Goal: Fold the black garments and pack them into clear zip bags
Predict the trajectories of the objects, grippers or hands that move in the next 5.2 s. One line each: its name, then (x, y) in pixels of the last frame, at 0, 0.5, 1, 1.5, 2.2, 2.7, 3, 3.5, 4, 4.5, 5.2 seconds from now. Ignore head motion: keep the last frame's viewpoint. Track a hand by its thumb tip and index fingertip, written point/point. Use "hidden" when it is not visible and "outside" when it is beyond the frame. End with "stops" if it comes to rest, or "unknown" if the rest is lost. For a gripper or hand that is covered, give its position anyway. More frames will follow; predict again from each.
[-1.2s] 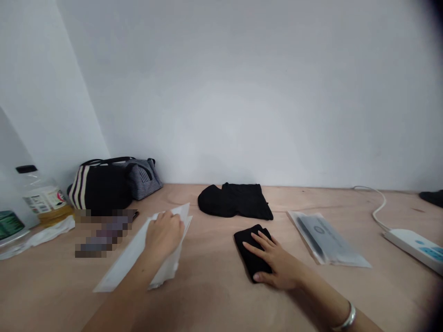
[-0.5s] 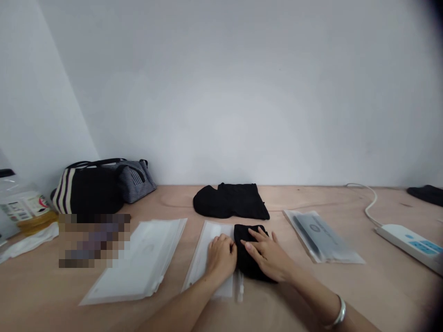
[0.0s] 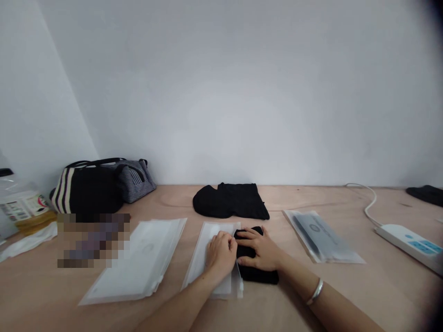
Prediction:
black balaclava: (256, 255) (248, 279) (245, 271) (239, 264) (236, 260) (236, 257) (239, 254) (240, 257) (243, 257) (246, 246) (324, 232)
frosted zip bag with logo: (214, 259) (224, 249) (224, 246) (231, 247) (234, 248) (236, 251) (238, 249) (240, 253) (245, 252) (248, 242) (325, 231)
left hand: (231, 240)/(233, 244) (246, 255)/(248, 256) (245, 303)/(247, 257) (237, 288)/(248, 257) (224, 279)/(243, 263) (205, 280)/(225, 258) (199, 272)/(207, 275) (206, 270)/(207, 282) (235, 285)/(242, 247) (230, 271)/(216, 230) (232, 271)/(222, 236)
right hand: (239, 263)/(232, 242) (255, 260)/(255, 252) (261, 299)/(243, 253) (256, 274)/(247, 261) (257, 273)/(249, 263) (249, 269)/(248, 255) (208, 280)/(211, 274) (266, 279)/(272, 288) (250, 297)/(238, 252) (254, 261)/(233, 249) (294, 231)/(296, 223)

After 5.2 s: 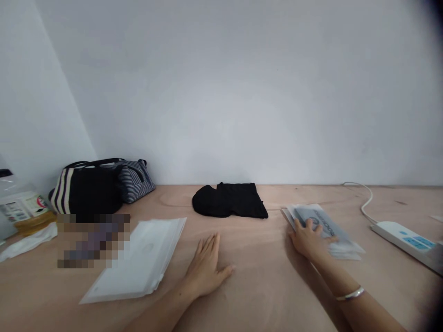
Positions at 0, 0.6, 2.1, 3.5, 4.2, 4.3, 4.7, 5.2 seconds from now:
black balaclava: (230, 200) (228, 200) (239, 270) (237, 253) (240, 253) (240, 253) (246, 248) (252, 249)
left hand: (231, 269)/(221, 235) (216, 213)/(215, 208) (236, 249)/(222, 230) (206, 230)/(208, 226) (198, 255)/(197, 232) (195, 260)/(195, 235) (206, 232)/(208, 211) (254, 274)/(249, 243)
right hand: (291, 230)/(294, 221) (254, 214)/(252, 216) (246, 240)/(246, 224) (273, 232)/(263, 228) (227, 260)/(223, 236) (221, 267)/(219, 239) (224, 250)/(223, 231) (274, 250)/(276, 226)

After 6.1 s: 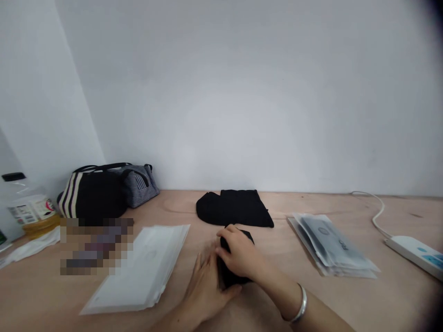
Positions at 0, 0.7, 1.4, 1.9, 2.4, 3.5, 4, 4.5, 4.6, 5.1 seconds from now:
black balaclava: (236, 258) (246, 257) (241, 257) (243, 264) (261, 261) (257, 260) (252, 265) (249, 291) (247, 288) (242, 284)
frosted zip bag with logo: (141, 267) (141, 267) (141, 267) (141, 267) (152, 265) (220, 265) (217, 259) (231, 254) (230, 252) (234, 253)
left hand: (236, 287)/(220, 244) (242, 270)/(241, 238) (228, 272)/(232, 250) (232, 261)/(237, 246) (174, 244)/(167, 250) (233, 252)/(235, 258) (236, 246)/(239, 253) (242, 289)/(246, 276) (241, 308)/(244, 270) (241, 321)/(247, 273)
right hand: (226, 241)/(221, 232) (251, 280)/(236, 247) (259, 258)/(245, 240) (246, 273)/(235, 251) (252, 270)/(250, 246) (246, 260)/(239, 247) (235, 265)/(229, 251) (272, 319)/(255, 271) (270, 316)/(249, 266) (259, 309)/(247, 268)

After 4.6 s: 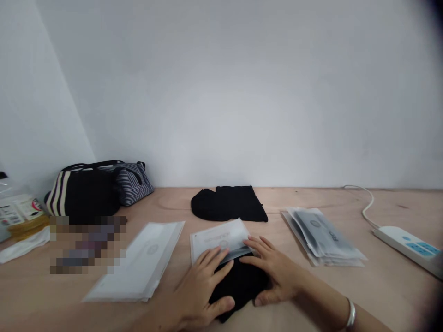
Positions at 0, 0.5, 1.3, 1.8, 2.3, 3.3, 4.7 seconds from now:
black balaclava: (239, 281) (234, 278) (233, 272) (233, 263) (232, 262) (236, 260) (311, 211)
frosted zip bag with logo: (221, 247) (226, 248) (228, 250) (230, 253) (231, 255) (235, 255) (311, 209)
left hand: (232, 300)/(236, 264) (232, 313)/(239, 266) (224, 279)/(234, 265) (221, 278)/(235, 273) (210, 285)/(222, 258) (197, 277)/(206, 272) (211, 236)/(216, 237)
right hand: (262, 307)/(242, 260) (251, 301)/(240, 262) (255, 282)/(241, 264) (255, 272)/(248, 274) (253, 276)/(253, 270) (275, 283)/(277, 283) (293, 219)/(284, 201)

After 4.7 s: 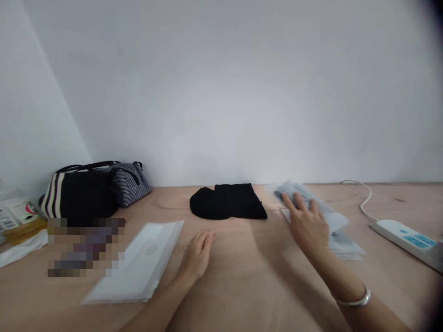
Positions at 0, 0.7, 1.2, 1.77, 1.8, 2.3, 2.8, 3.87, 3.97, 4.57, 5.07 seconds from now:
frosted zip bag with logo: (309, 206) (324, 226) stops
black balaclava: (228, 202) (226, 202) (238, 238) (236, 260) (238, 265) (237, 269) (237, 272) (239, 270) (239, 270) (233, 250) (237, 252)
left hand: (210, 235)/(216, 236) (211, 219)/(213, 215) (208, 254)/(209, 255) (229, 266)/(226, 241) (228, 269)/(226, 243) (193, 241)/(190, 236) (144, 217)/(124, 225) unknown
right hand: (292, 215)/(282, 198) (254, 216)/(252, 218) (269, 252)/(272, 255) (248, 264)/(247, 238) (248, 268)/(247, 241) unknown

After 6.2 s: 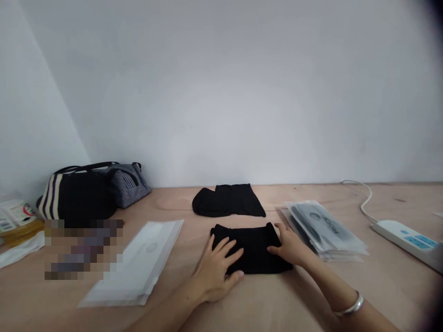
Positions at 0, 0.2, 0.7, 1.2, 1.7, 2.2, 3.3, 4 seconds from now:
black balaclava: (249, 249) (249, 250) (232, 247) (234, 247) (234, 248) (231, 251) (252, 252) (255, 248)
left hand: (239, 266)/(243, 246) (235, 278)/(230, 239) (218, 288)/(200, 244) (222, 273)/(217, 236) (216, 257)/(226, 250) (222, 272)/(224, 253) (186, 237)/(180, 236) (173, 246)/(162, 250)
right hand: (271, 247)/(274, 224) (271, 248)/(274, 226) (227, 230)/(233, 210) (235, 276)/(229, 249) (241, 269)/(236, 260) (253, 262)/(240, 247) (248, 248)/(254, 244) (249, 279)/(241, 243)

